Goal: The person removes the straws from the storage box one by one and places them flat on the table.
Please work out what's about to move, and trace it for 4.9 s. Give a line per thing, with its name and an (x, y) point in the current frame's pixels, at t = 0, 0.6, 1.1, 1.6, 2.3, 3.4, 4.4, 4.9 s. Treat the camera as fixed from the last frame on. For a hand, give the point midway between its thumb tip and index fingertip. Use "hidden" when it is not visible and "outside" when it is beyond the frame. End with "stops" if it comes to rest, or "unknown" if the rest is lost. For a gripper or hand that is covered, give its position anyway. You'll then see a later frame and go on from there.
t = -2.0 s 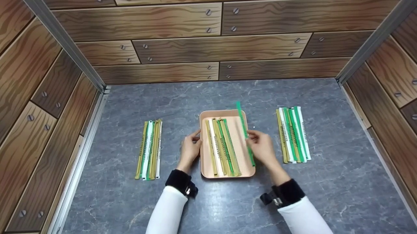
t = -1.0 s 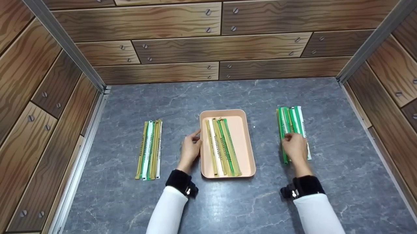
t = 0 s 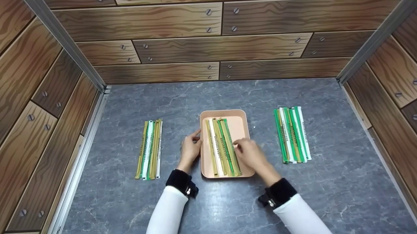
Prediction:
green wrapped straw: (231, 145) (233, 146) (233, 146) (235, 143) (275, 132) (297, 132) stops
right hand: (241, 148) (239, 153) (240, 152) (242, 148) (281, 139) (298, 135) (232, 152) (232, 152)

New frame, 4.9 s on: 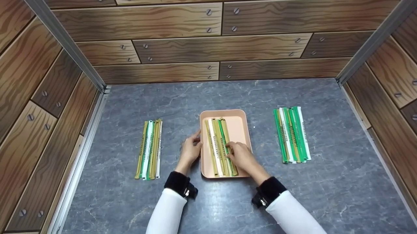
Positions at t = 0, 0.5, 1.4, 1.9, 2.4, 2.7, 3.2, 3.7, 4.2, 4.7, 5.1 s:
gold wrapped straw: (229, 145) (246, 141) (281, 132) (295, 132) stops

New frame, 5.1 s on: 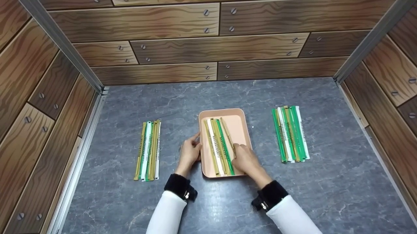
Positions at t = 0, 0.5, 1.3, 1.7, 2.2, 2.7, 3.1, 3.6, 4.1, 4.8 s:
gold wrapped straw: (231, 144) (257, 128) (290, 132) stops
green wrapped straw: (225, 146) (225, 146) (225, 146) (225, 146) (225, 146) (230, 145) (231, 145) (232, 146) (233, 145) (236, 143)
right hand: (241, 155) (261, 138) (294, 137) (267, 139) (229, 155) (233, 155) (234, 154) (235, 153) (236, 152) (241, 145)

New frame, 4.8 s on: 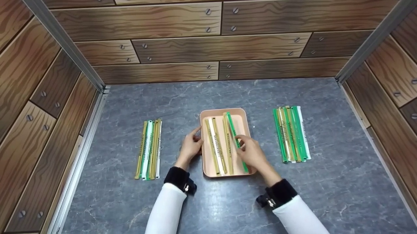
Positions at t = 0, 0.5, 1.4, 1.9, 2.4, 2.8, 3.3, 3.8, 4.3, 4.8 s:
green wrapped straw: (237, 142) (260, 132) (294, 134) (294, 134) (294, 134) (294, 134) (294, 134) (294, 134) (294, 134) hidden
gold wrapped straw: (229, 146) (229, 146) (229, 146) (229, 146) (229, 146) (230, 145) (230, 145) (231, 143) (247, 135) (277, 130)
right hand: (242, 145) (267, 137) (296, 135) (249, 141) (233, 151) (231, 150) (235, 149) (238, 146) (255, 139) (283, 136)

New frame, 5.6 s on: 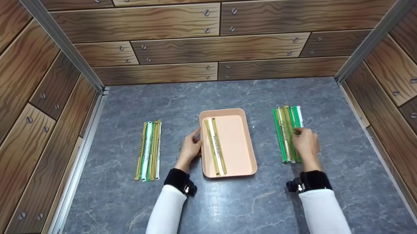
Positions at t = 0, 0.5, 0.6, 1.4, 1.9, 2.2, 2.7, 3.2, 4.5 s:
gold wrapped straw: (220, 146) (220, 146) (220, 146) (223, 145) (225, 145) (225, 145) (227, 144) (236, 138) (297, 133)
right hand: (297, 134) (254, 138) (239, 144) (228, 153) (231, 152) (232, 151) (234, 148) (245, 144) (304, 136)

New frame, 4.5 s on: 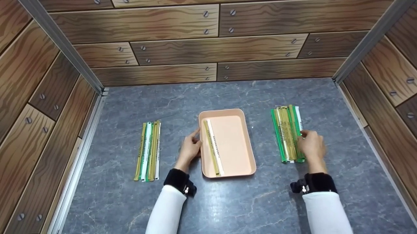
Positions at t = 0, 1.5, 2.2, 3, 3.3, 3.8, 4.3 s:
white wrapped straw: (216, 147) (222, 145) (228, 143) (273, 128) (283, 130) (282, 133) (278, 134)
right hand: (303, 136) (229, 156) (238, 148) (278, 134) (289, 136) (288, 137) (241, 145)

